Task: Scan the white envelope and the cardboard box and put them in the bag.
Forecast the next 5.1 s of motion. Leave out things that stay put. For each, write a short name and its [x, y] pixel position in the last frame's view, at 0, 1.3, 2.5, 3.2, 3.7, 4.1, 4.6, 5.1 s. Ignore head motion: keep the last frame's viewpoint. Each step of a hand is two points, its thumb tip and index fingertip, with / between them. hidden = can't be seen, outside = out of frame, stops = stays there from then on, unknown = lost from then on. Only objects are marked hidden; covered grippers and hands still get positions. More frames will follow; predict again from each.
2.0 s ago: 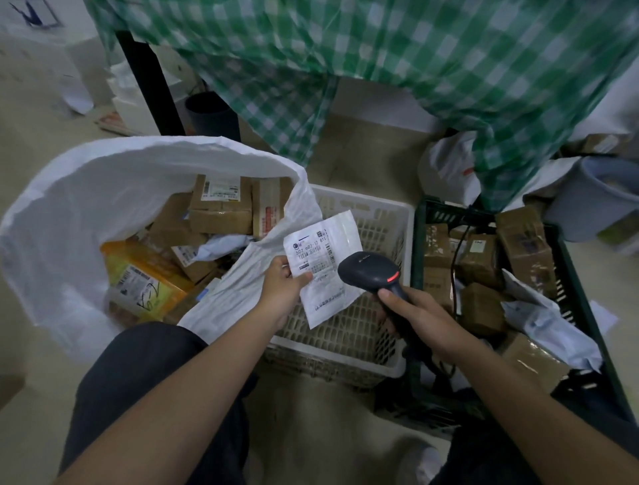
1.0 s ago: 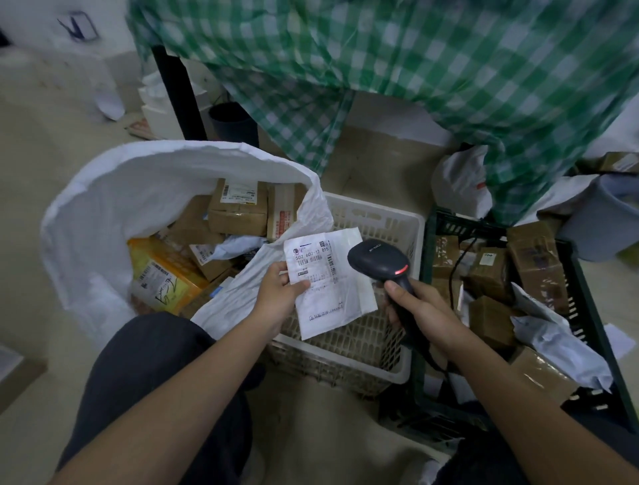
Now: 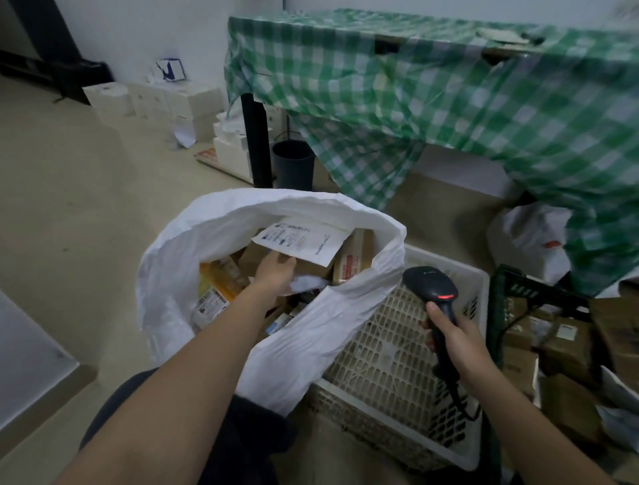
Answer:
black handheld barcode scanner: [433, 290] outside [589, 345] [572, 352] [546, 357] [559, 363] [558, 360] [521, 329]
flat white envelope: [303, 240] hidden [325, 245] stops
small cardboard box with white label: [521, 371] [542, 378] [508, 369] [498, 364] [474, 332] [470, 334] [473, 334] [439, 337]
left hand: [293, 257]/[287, 249] [551, 397]/[537, 376] [500, 396]/[477, 322] [481, 359]/[465, 331] [472, 331]/[438, 306] [473, 332]/[436, 300] [472, 332]/[441, 301] [420, 329]/[401, 301]
right hand: [426, 305]/[422, 320] outside [575, 356]/[570, 358] [555, 360]/[553, 368] [546, 378]/[542, 384] [564, 384]/[570, 400] [565, 382]/[566, 397] [521, 350]/[518, 361]

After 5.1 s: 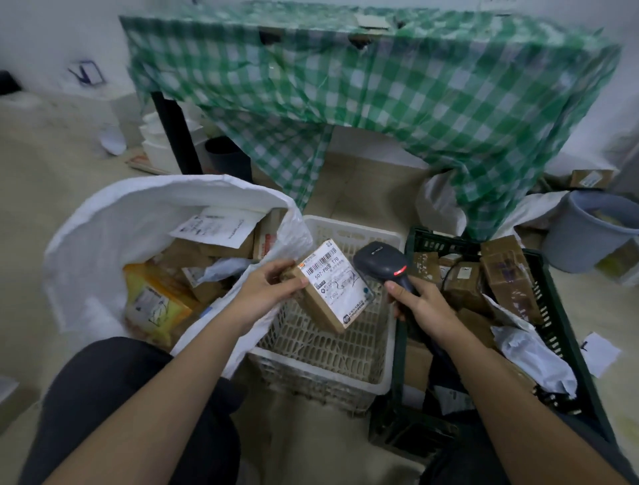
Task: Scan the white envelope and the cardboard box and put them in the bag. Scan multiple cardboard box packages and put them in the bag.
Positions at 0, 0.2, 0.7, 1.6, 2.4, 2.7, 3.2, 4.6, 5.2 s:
black handheld barcode scanner: [384, 266] [355, 257] [297, 234] [284, 162] [262, 142] [239, 111] [259, 101] [446, 317] [484, 287]
small cardboard box with white label: [330, 286] [280, 269] [219, 225] [246, 198] [227, 215] stops
large white woven sack: [175, 265] [175, 265] [175, 265] [202, 262] [200, 258] [183, 232] [189, 215] [213, 235] [213, 235]
left hand: [308, 280]/[297, 262] [234, 271]/[227, 259] [159, 216]/[152, 230] [239, 210]/[219, 186] [124, 210]/[94, 199] [86, 149]/[87, 166] [87, 106]/[91, 100] [390, 295]/[394, 284] [440, 278]/[437, 268]
right hand: [385, 282]/[385, 291] [353, 271]/[354, 282] [292, 250]/[299, 261] [272, 181]/[285, 172] [252, 171]/[261, 152] [229, 143]/[235, 123] [246, 132]/[255, 111] [460, 334]/[457, 316] [496, 305]/[493, 295]

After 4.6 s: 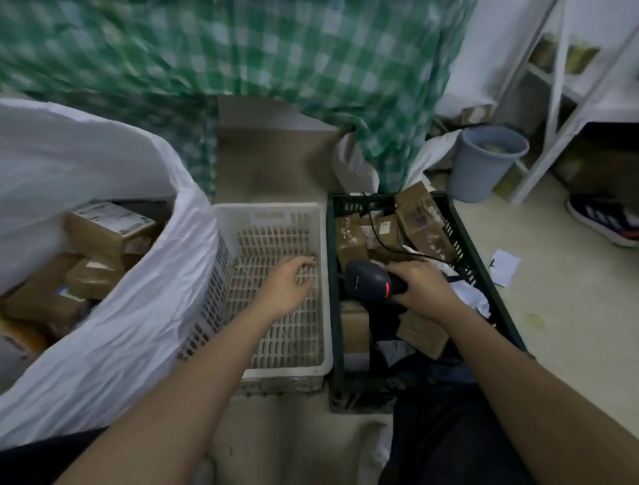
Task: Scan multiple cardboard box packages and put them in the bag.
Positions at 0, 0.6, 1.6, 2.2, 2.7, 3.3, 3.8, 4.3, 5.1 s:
black handheld barcode scanner: [371, 282] [403, 241] [463, 214] [340, 211] [342, 238] [334, 240] [328, 230] [333, 263] [339, 245]
long brown taped cardboard box: [426, 229] [426, 229] [415, 223] [289, 245] [302, 290] [311, 305] [307, 300] [280, 255] [270, 266]
left hand: [312, 276]/[315, 262] [362, 242]/[358, 232] [415, 211]/[396, 209] [277, 264]/[250, 231] [265, 288]/[270, 292] [291, 300]/[282, 298] [291, 307]/[286, 296] [283, 272]/[272, 264] [259, 286]/[252, 273]
right hand: [386, 296]/[381, 278] [416, 256]/[412, 247] [453, 227]/[458, 228] [334, 228]/[345, 223] [333, 258]/[345, 242] [328, 262]/[335, 245] [320, 252]/[328, 235] [330, 284]/[340, 286] [329, 265]/[335, 264]

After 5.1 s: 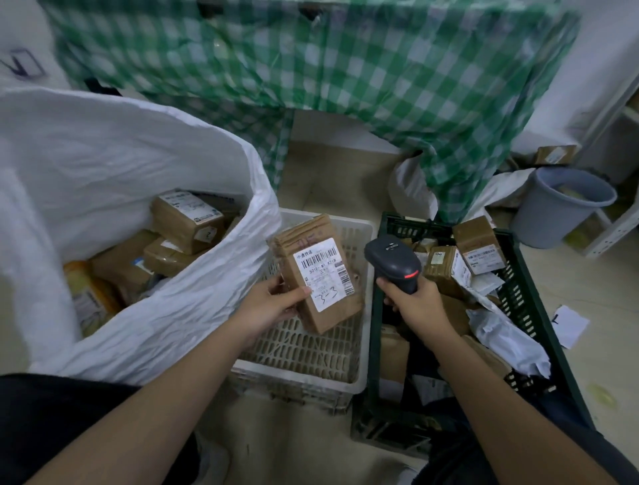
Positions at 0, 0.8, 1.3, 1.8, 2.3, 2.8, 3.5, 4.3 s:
black handheld barcode scanner: [393, 263] [310, 226] [309, 227] [367, 234] [483, 266] [524, 273] [446, 251] [427, 281]
long brown taped cardboard box: [318, 273] [174, 213] [175, 229] [163, 226] stops
tan cardboard box with handwritten label: [486, 358] [486, 358] [486, 358] [486, 358] [486, 358] [487, 371] [381, 287] [380, 306]
left hand: [308, 290]/[303, 275] [103, 189]/[113, 204] [181, 230]/[182, 207] [281, 241]/[281, 235] [430, 326]/[421, 314] [508, 385]/[453, 335] [354, 326]/[348, 269] [365, 310]/[358, 312]
right hand: [379, 282]/[387, 281] [296, 247]/[308, 250] [297, 246]/[309, 254] [362, 260]/[368, 255] [467, 287]/[474, 277] [503, 290]/[515, 294] [428, 267]/[436, 268] [412, 296]/[420, 298]

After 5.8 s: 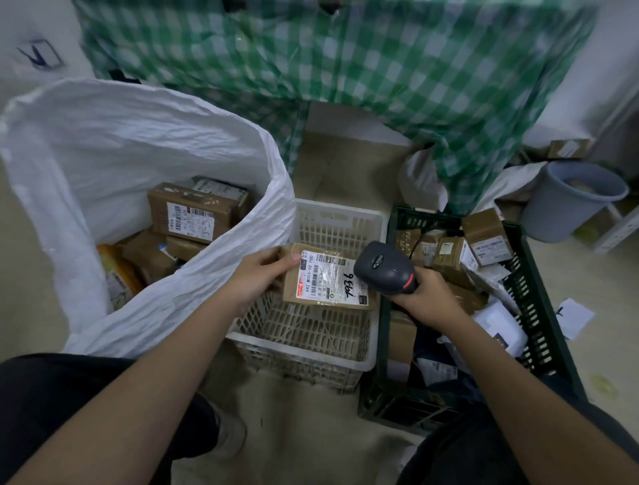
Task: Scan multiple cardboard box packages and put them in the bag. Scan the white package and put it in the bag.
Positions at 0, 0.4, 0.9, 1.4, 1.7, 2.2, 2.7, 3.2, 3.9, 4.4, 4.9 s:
black handheld barcode scanner: [385, 270] [342, 200] [315, 193] [331, 201] [354, 224] [492, 270] [520, 291] [516, 282] [413, 252] [390, 235] [376, 263]
tan cardboard box with handwritten label: [326, 277] [204, 226] [221, 195] [236, 193] [236, 209] stops
white plastic mailer package: [497, 329] [497, 329] [497, 329] [497, 329] [497, 329] [497, 329] [486, 340] [477, 331] [376, 289] [354, 269] [340, 257]
left hand: [298, 256]/[299, 253] [129, 218]/[126, 212] [216, 183]/[187, 179] [219, 198]/[217, 183] [236, 201]/[233, 182] [415, 292]/[410, 282] [471, 333]/[454, 329] [460, 314]/[455, 316] [369, 245]/[361, 235] [324, 247]/[319, 254] [308, 238]/[305, 246]
right hand: [384, 296]/[391, 286] [325, 225]/[337, 229] [303, 211]/[316, 219] [318, 217]/[327, 221] [346, 246]/[353, 246] [481, 293]/[491, 292] [508, 308]/[518, 307] [499, 297]/[514, 305] [395, 281]/[403, 266] [373, 261]/[380, 250] [372, 282]/[384, 287]

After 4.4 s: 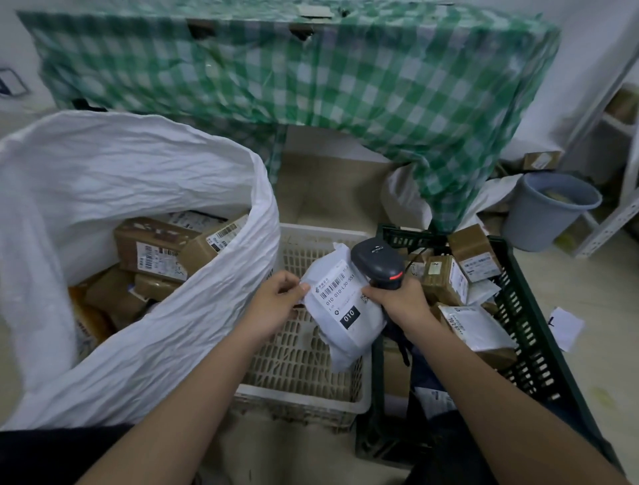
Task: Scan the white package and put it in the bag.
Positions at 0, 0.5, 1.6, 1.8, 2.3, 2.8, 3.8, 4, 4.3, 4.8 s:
black handheld barcode scanner: [378, 264] [365, 297] [364, 275] [317, 253] [245, 235] [253, 231] [148, 154] [115, 89] [168, 217] [198, 236]
white plastic mailer package: [342, 305] [326, 290] [286, 302] [190, 287] [107, 242] [107, 265] outside outside outside outside
large white woven sack: [132, 265] [132, 265] [132, 265] [132, 265] [132, 265] [132, 265] [38, 272] outside outside outside
left hand: [308, 283]/[303, 291] [291, 271]/[288, 280] [238, 267]/[233, 280] [134, 253]/[126, 272] [92, 256]/[84, 261] [124, 276]/[129, 263] outside/[3, 230] outside [28, 324]/[7, 329] [73, 337]/[68, 339]
right hand: [362, 294]/[369, 280] [362, 317]/[376, 323] [354, 302]/[360, 298] [308, 285]/[316, 286] [236, 261]/[251, 266] [241, 258]/[262, 262] [147, 190]/[157, 177] [105, 143]/[120, 113] [161, 255]/[174, 237] [195, 276]/[202, 264]

